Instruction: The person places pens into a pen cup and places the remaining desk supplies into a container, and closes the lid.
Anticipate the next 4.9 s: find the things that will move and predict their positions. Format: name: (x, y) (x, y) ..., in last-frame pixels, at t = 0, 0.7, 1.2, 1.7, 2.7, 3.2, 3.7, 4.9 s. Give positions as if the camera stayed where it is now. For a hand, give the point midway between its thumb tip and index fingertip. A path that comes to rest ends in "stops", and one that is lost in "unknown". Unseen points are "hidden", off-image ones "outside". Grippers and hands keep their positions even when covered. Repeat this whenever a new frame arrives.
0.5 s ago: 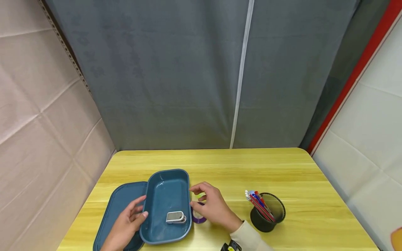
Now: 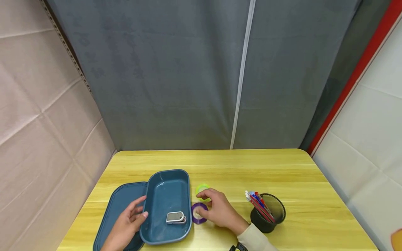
purple tape roll: (199, 213) (200, 213) (200, 215) (202, 216) (202, 212) (200, 202) (195, 191) (169, 193)
right hand: (196, 206) (196, 213) (196, 219) (197, 219) (201, 210) (199, 198) (195, 188) (169, 191)

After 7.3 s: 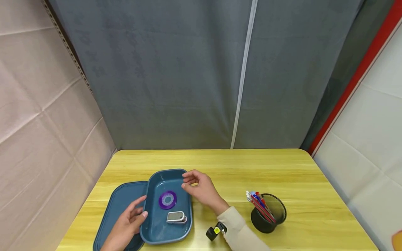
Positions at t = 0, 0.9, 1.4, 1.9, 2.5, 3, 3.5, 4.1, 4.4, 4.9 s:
green tape roll: (204, 191) (204, 191) (204, 191) (204, 191) (203, 193) (205, 196) (207, 199) (206, 196) (204, 195) (198, 191)
right hand: (181, 183) (197, 181) (198, 189) (198, 193) (197, 194) (201, 193) (204, 193) (204, 189) (203, 188) (197, 186)

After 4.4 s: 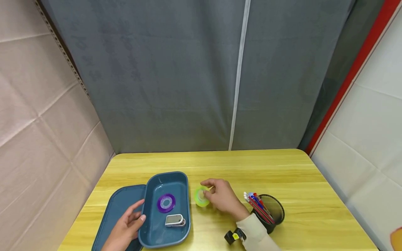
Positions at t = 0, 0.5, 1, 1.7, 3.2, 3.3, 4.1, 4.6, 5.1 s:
green tape roll: (202, 197) (196, 194) (184, 194) (171, 200) (160, 205) stops
right hand: (201, 190) (195, 189) (183, 189) (170, 196) (164, 199) (167, 198) (186, 192) (201, 189) (219, 187)

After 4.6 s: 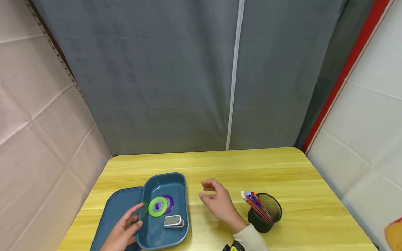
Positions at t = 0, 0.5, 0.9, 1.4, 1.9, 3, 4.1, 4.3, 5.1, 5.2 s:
light blue mini stapler: hidden hidden hidden hidden hidden (234, 195) (223, 195) (220, 195) (211, 187) (210, 186)
right hand: (199, 189) (217, 187) (228, 184) (231, 183) (231, 185) (228, 191) (222, 197) (220, 195) (212, 187) (211, 186)

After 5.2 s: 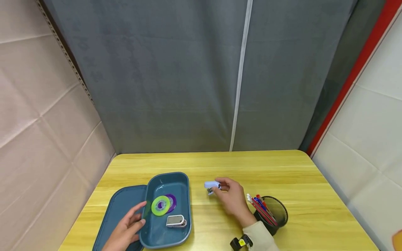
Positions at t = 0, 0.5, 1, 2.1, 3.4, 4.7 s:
light blue mini stapler: (213, 187) (208, 183) (194, 181) (182, 186) (180, 203) (180, 203)
left hand: (144, 212) (144, 212) (145, 212) (145, 212) (142, 212) (99, 216)
right hand: (214, 186) (209, 182) (196, 180) (182, 182) (183, 182) (188, 196)

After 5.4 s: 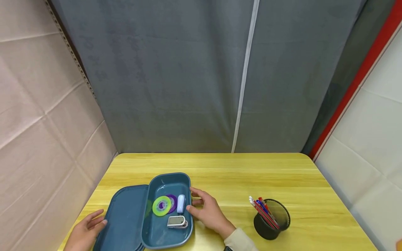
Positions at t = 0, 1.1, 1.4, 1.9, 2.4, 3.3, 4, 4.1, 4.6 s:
teal container's hinged lid: (122, 219) (121, 217) (121, 217) (122, 215) (125, 211) (137, 205) (148, 206) (150, 205) (156, 204)
left hand: (103, 219) (100, 214) (99, 214) (102, 208) (109, 202) (131, 192) (154, 194) (157, 196) (165, 197)
right hand: (187, 199) (187, 199) (187, 199) (187, 199) (187, 199) (182, 185) (159, 186) (158, 187) (162, 189)

